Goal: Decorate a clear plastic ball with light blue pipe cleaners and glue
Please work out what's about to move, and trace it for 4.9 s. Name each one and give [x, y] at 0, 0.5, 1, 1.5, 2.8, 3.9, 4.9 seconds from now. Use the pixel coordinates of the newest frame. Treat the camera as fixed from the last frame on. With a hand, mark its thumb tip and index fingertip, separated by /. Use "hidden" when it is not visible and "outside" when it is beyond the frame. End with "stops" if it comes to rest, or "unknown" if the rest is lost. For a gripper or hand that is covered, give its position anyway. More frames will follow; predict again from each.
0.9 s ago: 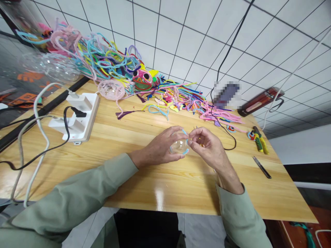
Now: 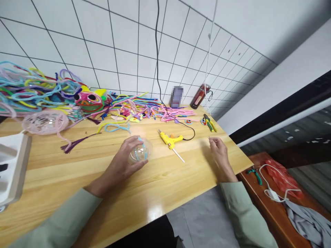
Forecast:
small black thread snips: [207, 143] [210, 142] [196, 138] [162, 146] [143, 148] stops

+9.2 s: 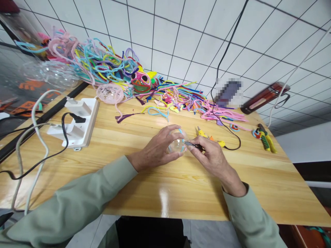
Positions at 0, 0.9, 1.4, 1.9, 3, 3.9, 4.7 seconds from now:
clear plastic ball with light blue pipe cleaner: [177, 143] [177, 143] [175, 137] [170, 129] [174, 136] [175, 138] [177, 137]
small black thread snips: [195, 146] [195, 146] [195, 138] [196, 139] [189, 144] stops
left hand: [181, 152]/[185, 139] [181, 152]/[185, 139] [180, 142]/[179, 127] [166, 116]/[168, 117] [173, 126]/[168, 124] [175, 130]/[168, 125] [177, 134]/[170, 125]
right hand: [190, 146]/[188, 147] [190, 146]/[190, 148] [188, 139]/[190, 136] [182, 140]/[188, 127] [175, 147]/[183, 131] [175, 146]/[185, 134] [176, 145]/[185, 133]

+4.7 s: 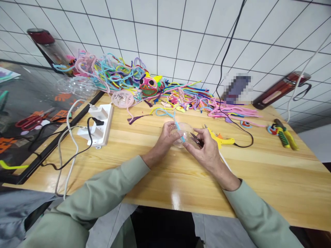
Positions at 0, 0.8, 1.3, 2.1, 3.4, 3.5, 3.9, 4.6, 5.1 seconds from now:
clear plastic ball with light blue pipe cleaner: [183, 135] [174, 127] [174, 127] hidden [174, 125] stops
small black thread snips: [197, 140] [237, 144] hidden hidden [235, 153] stops
yellow hot glue gun: [217, 138] [217, 138] [214, 138] [220, 119] [201, 140] stops
left hand: [183, 132]/[177, 123] [167, 117]/[172, 117] [166, 115]/[172, 117] unknown
right hand: [183, 142]/[192, 131] [235, 145]/[235, 144] [224, 143]/[219, 136] [210, 126]/[210, 123] [197, 146]/[195, 144] [197, 145]/[197, 145] [197, 145]/[199, 148] [196, 145]/[203, 149] [196, 145]/[202, 148]

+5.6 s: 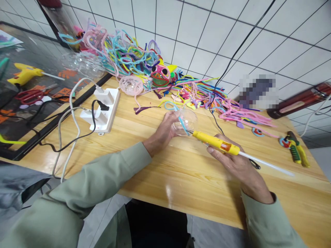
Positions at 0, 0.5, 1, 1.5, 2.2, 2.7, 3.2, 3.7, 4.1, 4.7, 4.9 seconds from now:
clear plastic ball with light blue pipe cleaner: [185, 122] [185, 122] [185, 122] [185, 122] [185, 123] [185, 123] [186, 124] [190, 128] [187, 124] [185, 123] [184, 124]
small black thread snips: [253, 163] [253, 163] [253, 163] [253, 163] [253, 163] [253, 163] [253, 163] [253, 163] [256, 162] [258, 162] [266, 169]
yellow hot glue gun: [216, 143] [217, 144] [217, 143] [217, 143] [217, 143] [222, 141] [304, 125] [262, 161] [221, 151] stops
left hand: [181, 111]/[180, 112] [181, 112]/[180, 113] [182, 112]/[180, 113] [181, 112]/[180, 113] [181, 111]/[179, 113] [182, 111]/[182, 113] [186, 121]/[180, 111] [194, 134]/[187, 117] [192, 129]/[184, 113] stops
right hand: [208, 148]/[212, 152] [208, 148]/[210, 150] [208, 149]/[210, 151] [208, 149]/[211, 152] [208, 149]/[208, 148] [210, 147]/[211, 145] [277, 136]/[276, 130] [261, 164]/[259, 155] [239, 154]/[232, 143] [260, 162]/[265, 165] [307, 176]/[293, 169]

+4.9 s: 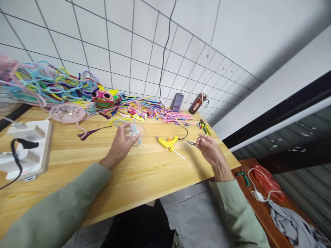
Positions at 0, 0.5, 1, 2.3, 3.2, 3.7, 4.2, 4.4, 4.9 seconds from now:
right hand: [199, 138]/[197, 138] [209, 155]/[210, 153] [215, 163]/[215, 155] [224, 163]/[222, 152] [234, 163]/[232, 156] [229, 161]/[228, 157] [185, 150]/[179, 144] [177, 143]/[170, 139] [188, 141]/[186, 140]

